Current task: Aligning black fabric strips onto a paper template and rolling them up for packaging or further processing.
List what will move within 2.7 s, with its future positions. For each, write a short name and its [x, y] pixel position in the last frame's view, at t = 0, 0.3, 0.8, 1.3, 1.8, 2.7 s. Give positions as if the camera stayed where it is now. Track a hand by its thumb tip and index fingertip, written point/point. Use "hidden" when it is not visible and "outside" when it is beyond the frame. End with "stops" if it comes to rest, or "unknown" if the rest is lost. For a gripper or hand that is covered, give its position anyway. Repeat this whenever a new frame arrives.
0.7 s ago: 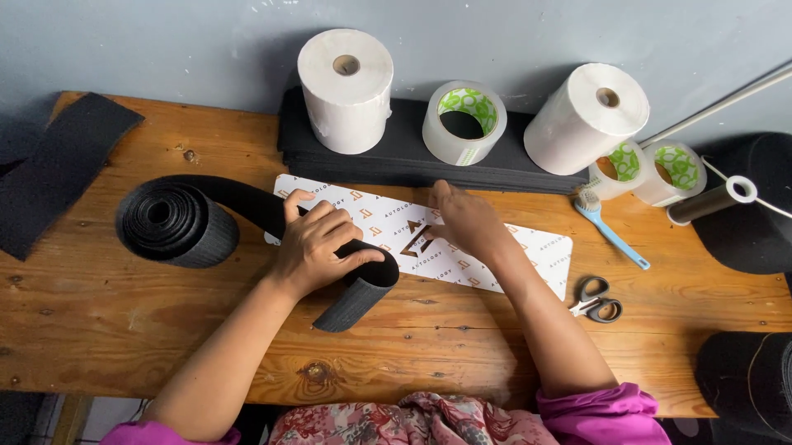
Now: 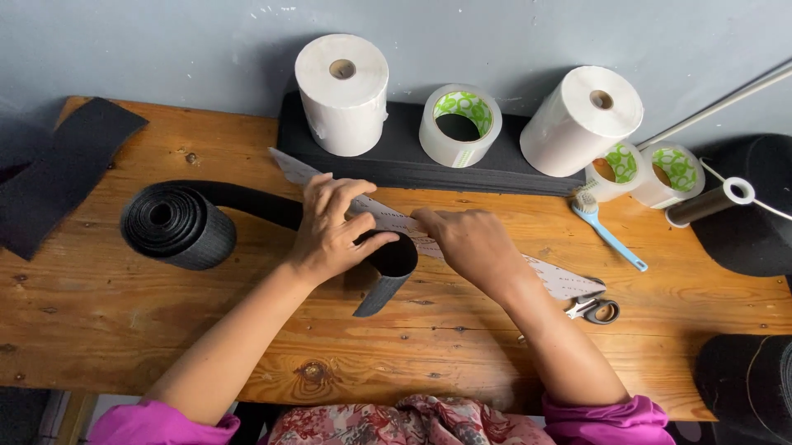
black fabric strip roll: [192, 225] [199, 220] [198, 223] [202, 221] [203, 225] [209, 224]
white printed paper template: [423, 235] [427, 224] [417, 222] [423, 224] [424, 220] [440, 224]
left hand: [399, 232]/[368, 226] [409, 215]/[379, 223] [400, 220]/[371, 222] [402, 226]/[378, 222] [417, 230]/[407, 211] [430, 232]/[428, 216]
right hand: [439, 222]/[432, 229] [415, 234]/[421, 204] [471, 253]/[464, 222] [474, 254]/[481, 228] [477, 248]/[478, 226] [481, 250]/[480, 229]

